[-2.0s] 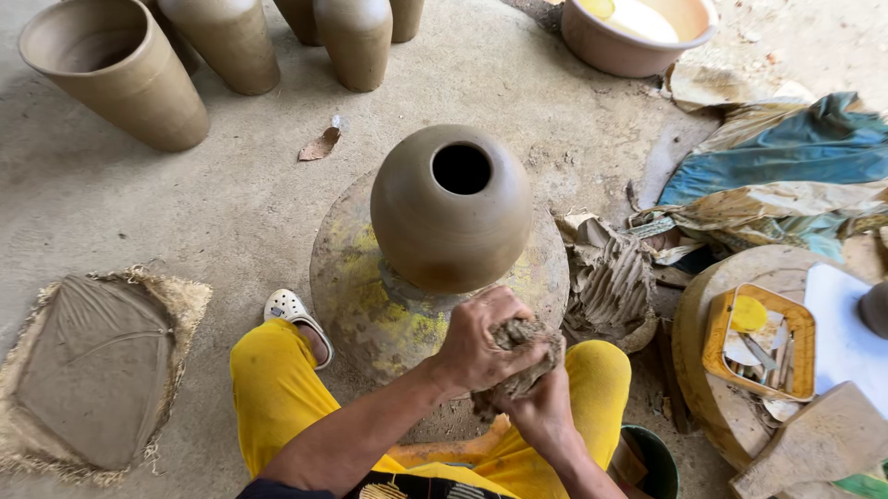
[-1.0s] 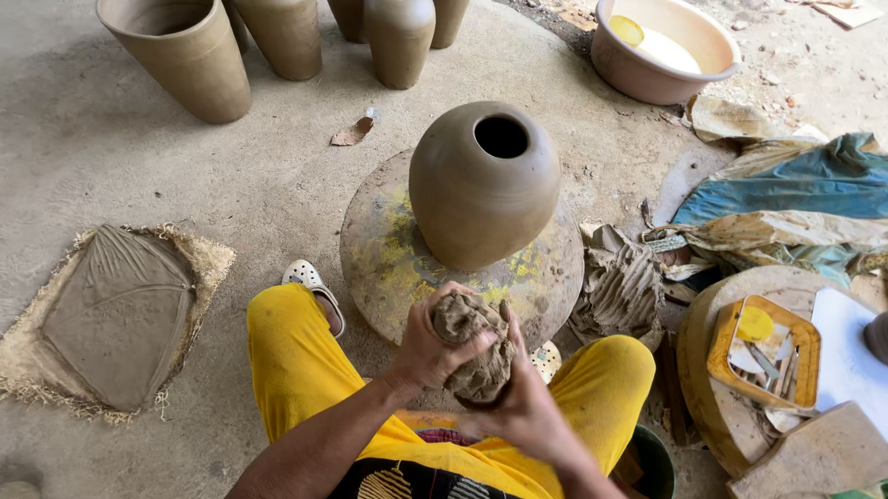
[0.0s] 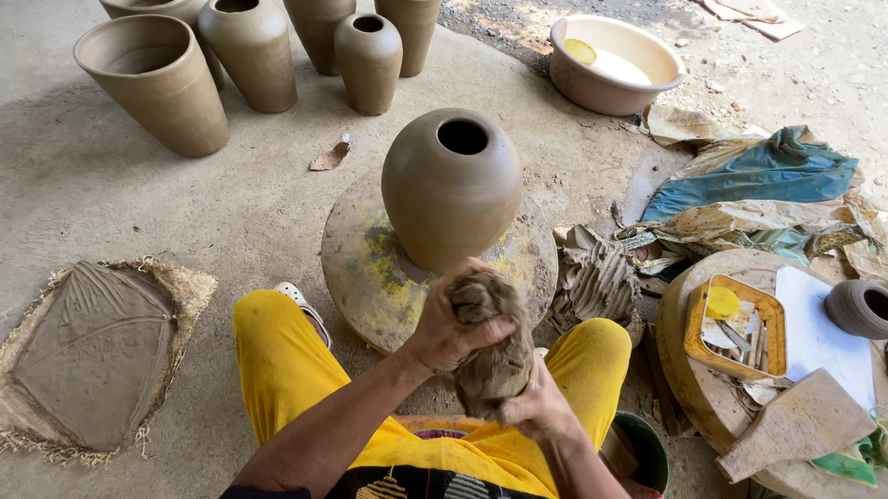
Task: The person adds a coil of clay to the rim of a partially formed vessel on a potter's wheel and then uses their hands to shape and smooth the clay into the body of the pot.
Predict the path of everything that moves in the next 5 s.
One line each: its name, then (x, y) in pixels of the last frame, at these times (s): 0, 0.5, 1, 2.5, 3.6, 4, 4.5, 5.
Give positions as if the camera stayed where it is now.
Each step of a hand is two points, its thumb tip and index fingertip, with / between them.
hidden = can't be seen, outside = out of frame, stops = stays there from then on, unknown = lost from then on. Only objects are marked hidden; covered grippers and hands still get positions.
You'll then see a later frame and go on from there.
lump of wet clay: (491, 344) (479, 333) (508, 312) (469, 318) (453, 347) (430, 322) (485, 334) (468, 348)
left hand: (513, 331)/(505, 289) (497, 325)/(493, 301) (529, 362)/(515, 293) (451, 308)/(462, 268) (452, 325)/(448, 288) (392, 300)/(437, 291) (481, 334)/(496, 275) (470, 341)/(461, 323)
right hand: (494, 413)/(493, 315) (456, 410)/(521, 310) (469, 364)/(542, 303) (586, 320)/(526, 296) (454, 378)/(459, 347) (581, 325)/(577, 285) (495, 394)/(539, 289) (446, 403)/(474, 329)

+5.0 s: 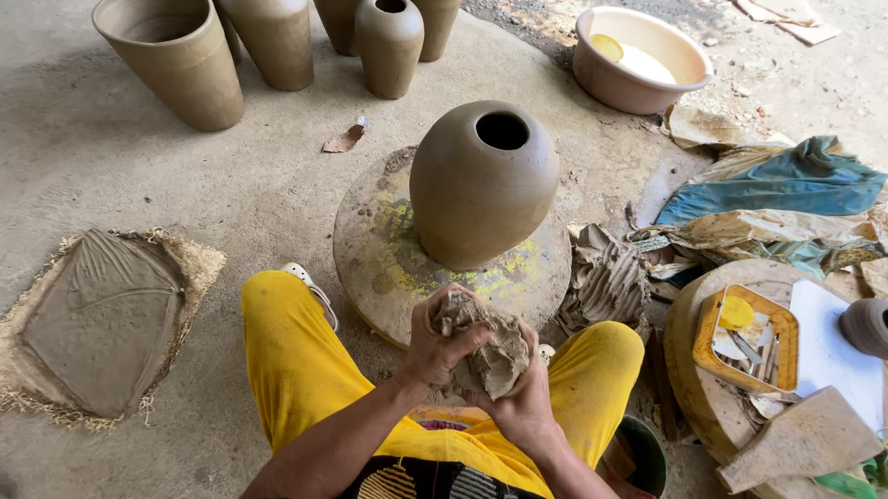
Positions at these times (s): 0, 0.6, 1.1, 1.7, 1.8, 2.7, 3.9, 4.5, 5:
lump of wet clay: (486, 342) (502, 325) (495, 343) (484, 339) (494, 338) (533, 255) (539, 213) (550, 228) (579, 288)
left hand: (491, 335)/(481, 316) (509, 370)/(505, 280) (495, 336)/(490, 285) (502, 329)/(499, 301) (505, 339)/(506, 295) (549, 305)/(521, 194) (566, 280)/(547, 213) (553, 295)/(525, 239) (564, 365)/(554, 298)
right hand: (458, 396)/(491, 323) (484, 381)/(534, 304) (496, 420)/(513, 311) (521, 405)/(534, 307) (526, 405)/(529, 300) (497, 323)/(575, 245) (501, 334)/(540, 243) (566, 281)/(582, 231) (618, 280)/(633, 182)

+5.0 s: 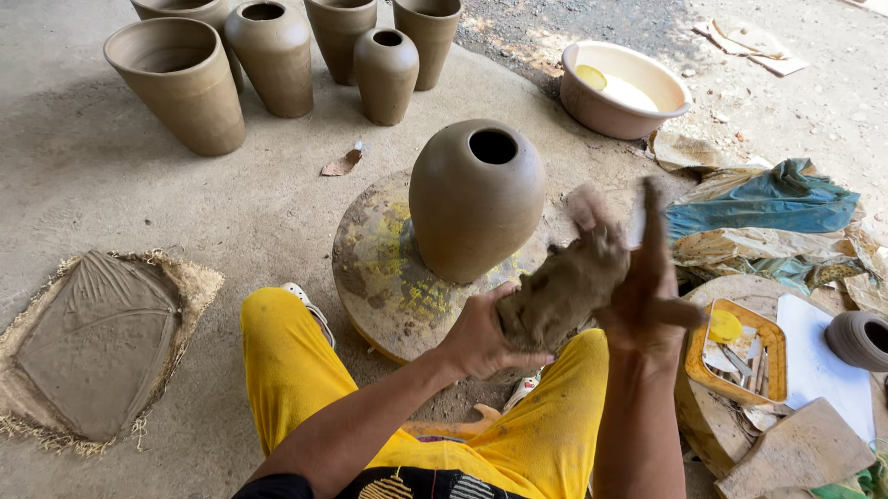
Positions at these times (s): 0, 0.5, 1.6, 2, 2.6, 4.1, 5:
lump of wet clay: (562, 291) (582, 252) (602, 224) (598, 231) (598, 242) (576, 243) (562, 249)
left hand: (549, 366)/(540, 303) (562, 347)/(550, 271) (548, 340)/(536, 228) (557, 338)/(507, 218) (547, 366)/(547, 219) (552, 358)/(548, 233) (561, 356)/(495, 193)
right hand: (596, 280)/(608, 191) (574, 237)/(607, 187) (577, 226)/(632, 186) (584, 194)/(644, 135) (613, 194)/(634, 148) (581, 191)/(608, 143) (536, 221)/(570, 153)

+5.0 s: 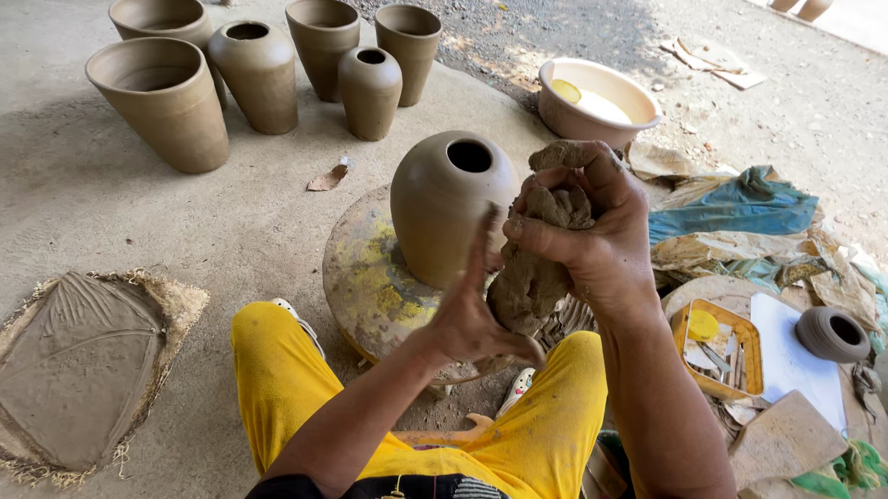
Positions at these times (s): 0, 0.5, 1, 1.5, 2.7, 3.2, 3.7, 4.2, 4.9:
lump of wet clay: (538, 256) (530, 282) (555, 281) (577, 268) (562, 271) (646, 180) (576, 170) (571, 183) (566, 181)
left hand: (541, 359)/(474, 205) (522, 356)/(514, 192) (539, 365)/(544, 239) (517, 406)/(535, 277) (537, 344)/(577, 280) (514, 297)/(541, 219) (451, 212)/(485, 158) (453, 223)/(476, 141) (454, 219)/(451, 176)
right hand: (513, 230)/(541, 167) (528, 261)/(545, 200) (580, 246)/(586, 189) (628, 216)/(634, 155) (586, 238)/(596, 173) (709, 133)/(744, 91) (677, 130)/(700, 110) (674, 150)/(688, 137) (674, 159)/(682, 149)

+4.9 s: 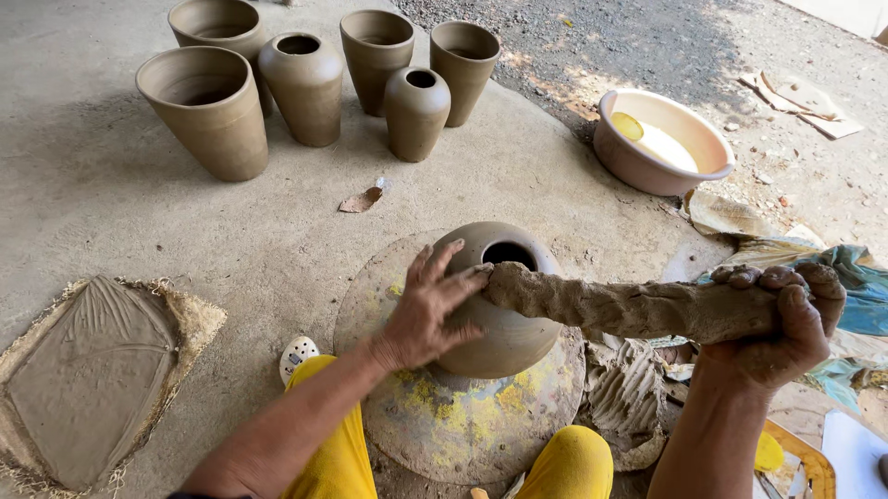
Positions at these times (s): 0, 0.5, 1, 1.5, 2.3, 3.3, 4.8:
lump of wet clay: (631, 306) (638, 297) (645, 288) (646, 268) (627, 273) (623, 286) (591, 255)
yellow-stained potter's wheel: (459, 367) (459, 367) (459, 367) (459, 367) (457, 364) (464, 347) (464, 347)
left hand: (484, 334)/(487, 271) (483, 327)/(556, 229) (506, 342)/(556, 236) (526, 325)/(553, 234) (392, 358)/(368, 346) (486, 326)/(568, 238) (501, 313)/(557, 222)
right hand: (786, 300)/(798, 289) (776, 278)/(788, 266) (768, 257)/(784, 245) (757, 221)/(770, 212) (754, 217)/(763, 216) (728, 250)/(746, 242) (665, 213)/(673, 209)

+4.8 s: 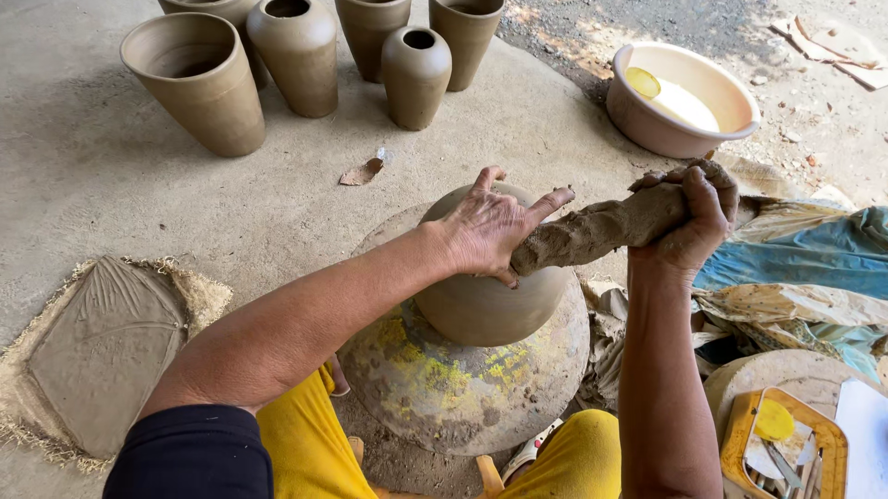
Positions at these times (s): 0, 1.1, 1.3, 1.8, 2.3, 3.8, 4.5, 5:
lump of wet clay: (608, 226) (606, 224) (605, 224) (599, 224) (591, 222) (580, 236) (572, 237) (570, 233)
left hand: (509, 291)/(570, 189) (538, 292)/(589, 169) (537, 292)/(587, 180) (546, 286)/(589, 179) (548, 295)/(588, 169) (539, 270)/(580, 147) (513, 295)/(591, 184) (523, 293)/(586, 182)
right hand: (694, 175)/(704, 169) (667, 179)/(674, 174) (666, 179)/(674, 173) (659, 180)/(666, 175) (642, 174)/(644, 169) (629, 204)/(634, 197) (623, 202)/(630, 195) (641, 207)/(621, 209)

